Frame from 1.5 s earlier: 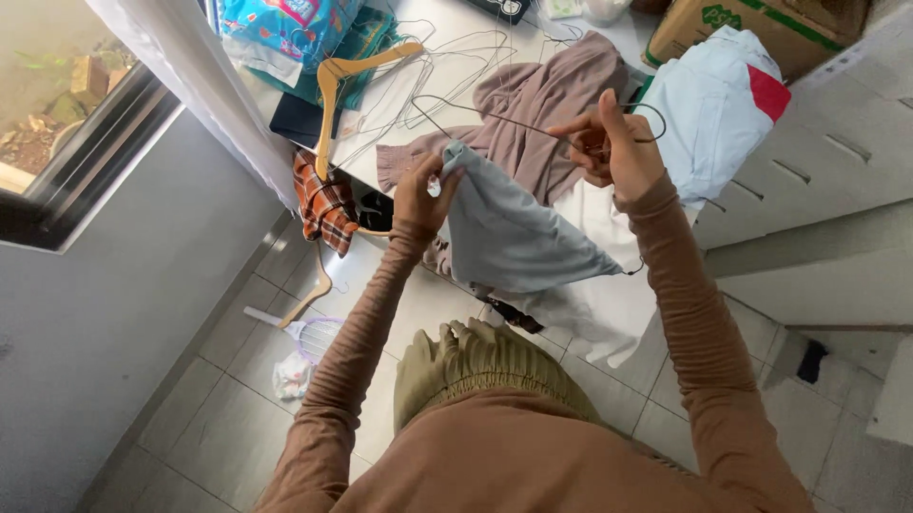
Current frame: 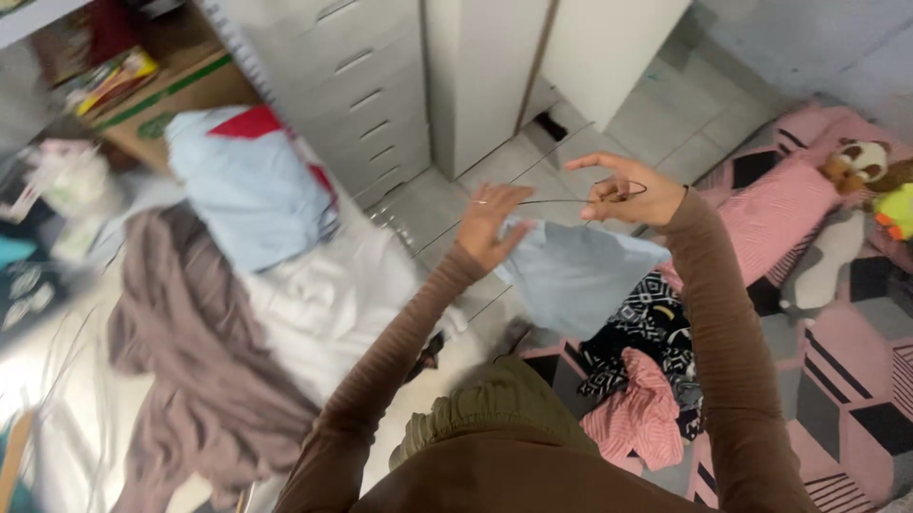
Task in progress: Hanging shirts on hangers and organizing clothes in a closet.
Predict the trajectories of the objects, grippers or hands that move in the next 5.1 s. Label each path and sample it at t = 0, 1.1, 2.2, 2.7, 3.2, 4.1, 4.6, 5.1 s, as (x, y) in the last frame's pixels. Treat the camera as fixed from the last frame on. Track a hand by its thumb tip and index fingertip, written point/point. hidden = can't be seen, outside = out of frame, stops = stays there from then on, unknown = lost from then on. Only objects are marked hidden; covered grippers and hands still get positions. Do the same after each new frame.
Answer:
light blue trousers: (578, 274) (831, 41) outside outside outside outside outside outside
thin wire hanger: (592, 214) (769, 124) outside outside outside outside hidden hidden
left hand: (531, 225)/(531, 192) (805, 35)/(788, 38) outside outside outside (554, 26)/(545, 31) (585, 120)/(583, 120) (687, 167)/(681, 169)
right hand: (583, 212)/(564, 173) outside/(852, 20) outside outside outside outside (600, 57)/(596, 62) (687, 117)/(692, 117)

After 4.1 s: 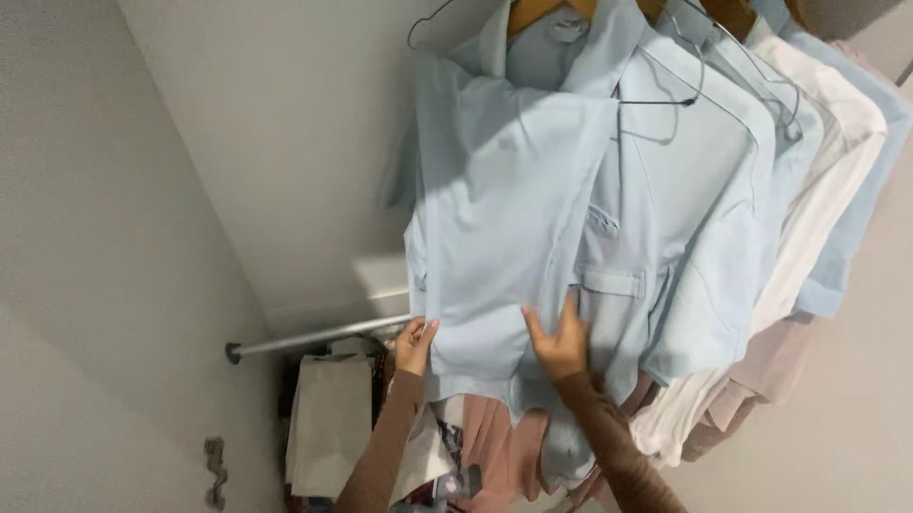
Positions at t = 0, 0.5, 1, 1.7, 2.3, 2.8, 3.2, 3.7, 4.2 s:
light blue trousers: (502, 228) (434, 208) (434, 208) hidden hidden hidden hidden hidden hidden
left hand: (439, 325)/(439, 320) (404, 474)/(409, 470) outside outside outside outside outside outside outside
right hand: (527, 312)/(558, 294) (485, 407)/(481, 408) outside outside outside outside outside outside outside

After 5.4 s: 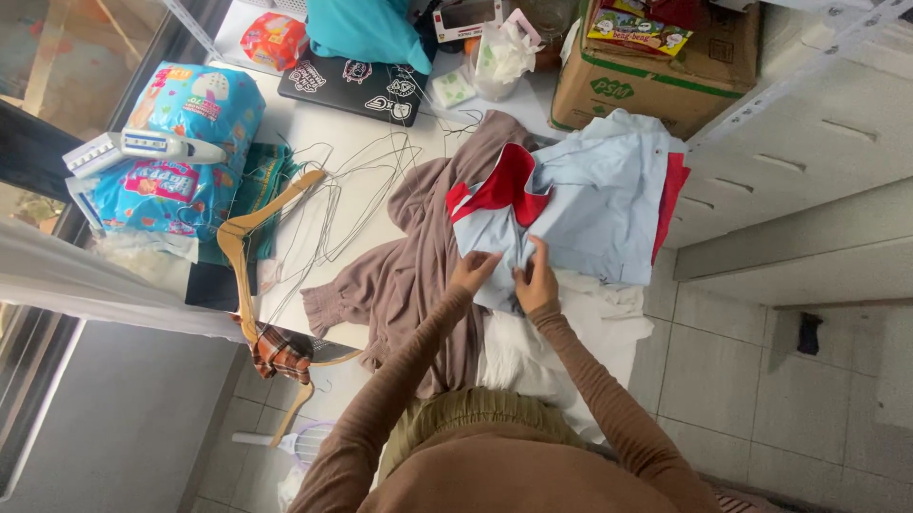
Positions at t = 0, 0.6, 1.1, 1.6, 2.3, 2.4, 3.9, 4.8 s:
light blue shirt with red trim: (571, 207) (553, 215) (552, 235) (559, 255) (512, 375) (515, 393) (517, 473) (501, 477)
left hand: (496, 257)/(496, 255) (481, 330)/(478, 316) (443, 246)/(475, 220) (519, 287)/(529, 275) (470, 491)/(487, 473) (474, 509)/(493, 496) outside outside
right hand: (516, 270)/(531, 237) (474, 282)/(487, 244) (475, 330)/(461, 317) (551, 402)/(554, 381) outside outside (540, 486)/(539, 472) (594, 477)/(586, 453)

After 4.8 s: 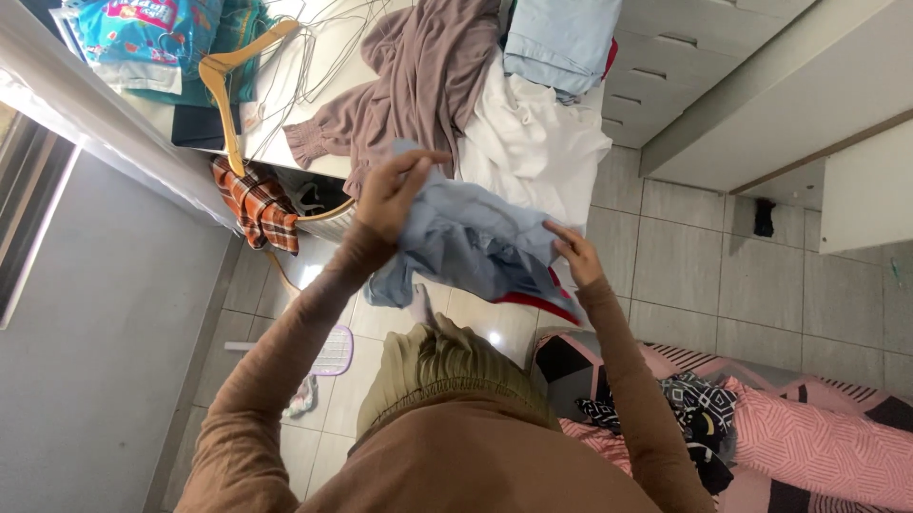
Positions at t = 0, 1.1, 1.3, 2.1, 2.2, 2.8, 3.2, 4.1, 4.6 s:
light blue shirt with red trim: (471, 242) (405, 224) (461, 224) (488, 175) (478, 155) (436, 89) (414, 79) (427, 88) (442, 87)
left hand: (427, 165)/(448, 156) (336, 133)/(321, 90) (351, 182)/(342, 153) (364, 127)/(368, 127) (350, 98)/(352, 100) (351, 26)/(352, 40) (349, 53)/(345, 71) (348, 77)/(350, 88) (360, 77)/(363, 97)
right hand: (552, 241)/(545, 223) (497, 224)/(507, 199) (592, 174)/(581, 162) (658, 116)/(659, 119) (659, 69)/(661, 76) outside outside outside/(398, 4) outside

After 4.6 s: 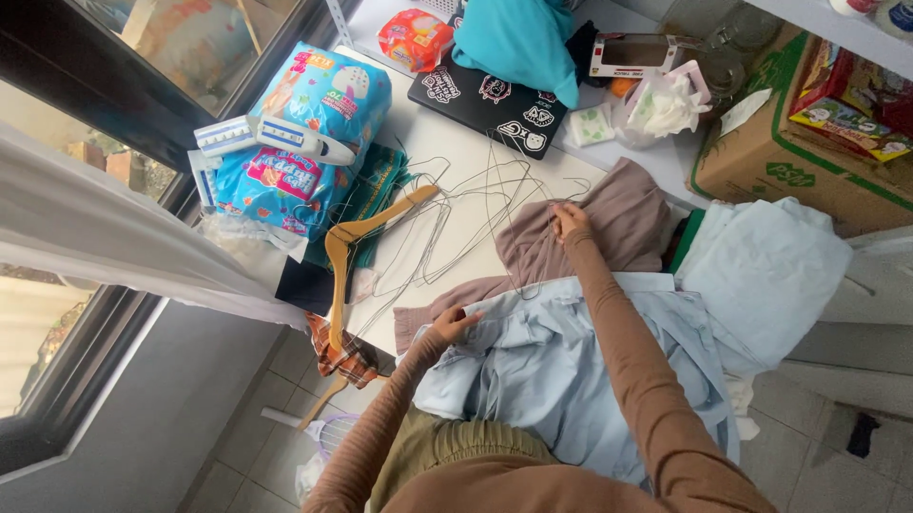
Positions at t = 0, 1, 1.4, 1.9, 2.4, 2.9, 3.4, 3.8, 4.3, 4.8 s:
thin wire hanger: (511, 221) (517, 277) (528, 290) (526, 291) (534, 306) (550, 308) (556, 309) (594, 292) (578, 262) (571, 281)
left hand: (481, 315)/(474, 322) (533, 232)/(517, 189) (524, 244)/(508, 188) (524, 254)/(519, 209) (514, 262)/(506, 230) (498, 277)/(501, 272) (519, 280)/(531, 266) (531, 267)/(542, 258) (555, 319)/(565, 290) (564, 293)/(563, 276)
right hand: (552, 204)/(549, 210) (554, 251)/(550, 235) (575, 255)/(567, 248) (568, 274)/(556, 255) (589, 261)/(580, 253) (609, 270)/(625, 277) (575, 284)/(581, 281) (571, 278)/(572, 271) (581, 281)/(576, 274) (603, 293)/(595, 278)

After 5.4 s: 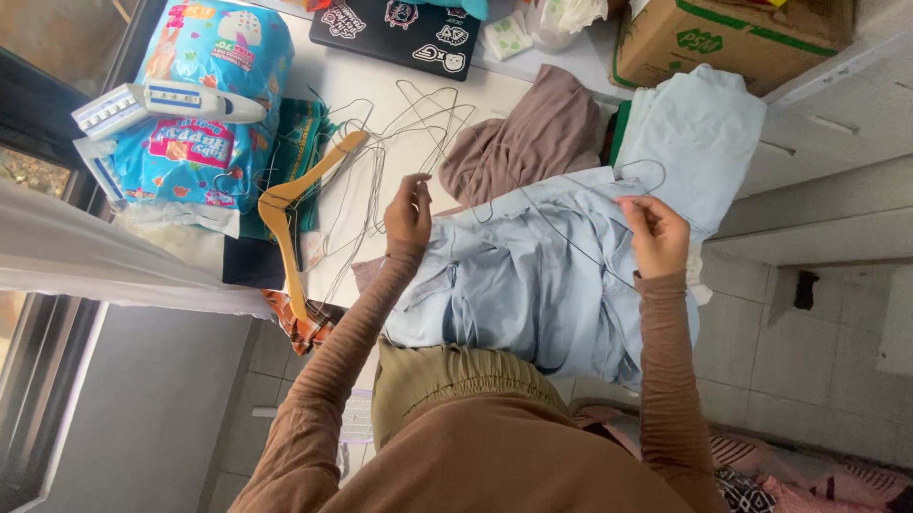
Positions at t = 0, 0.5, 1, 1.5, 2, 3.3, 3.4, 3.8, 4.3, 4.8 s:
thin wire hanger: (578, 221) (584, 257) (533, 226) (500, 221) (495, 252) (495, 218) (492, 215) (509, 212) (519, 219) (556, 248)
left hand: (428, 193)/(432, 181) (495, 176)/(491, 169) (464, 142)/(487, 172) (411, 106)/(440, 149) (450, 105)/(471, 155) (384, 122)/(429, 150) (384, 114)/(426, 146) (410, 98)/(451, 132) (406, 124)/(445, 157) (421, 172)/(407, 179)
right hand: (625, 203)/(616, 201) (651, 247)/(635, 253) (527, 297)/(598, 230) (522, 270)/(563, 227) (549, 247)/(564, 230) (510, 289)/(558, 242) (513, 287)/(544, 247) (523, 280)/(550, 238) (566, 244)/(566, 210) (595, 217)/(582, 227)

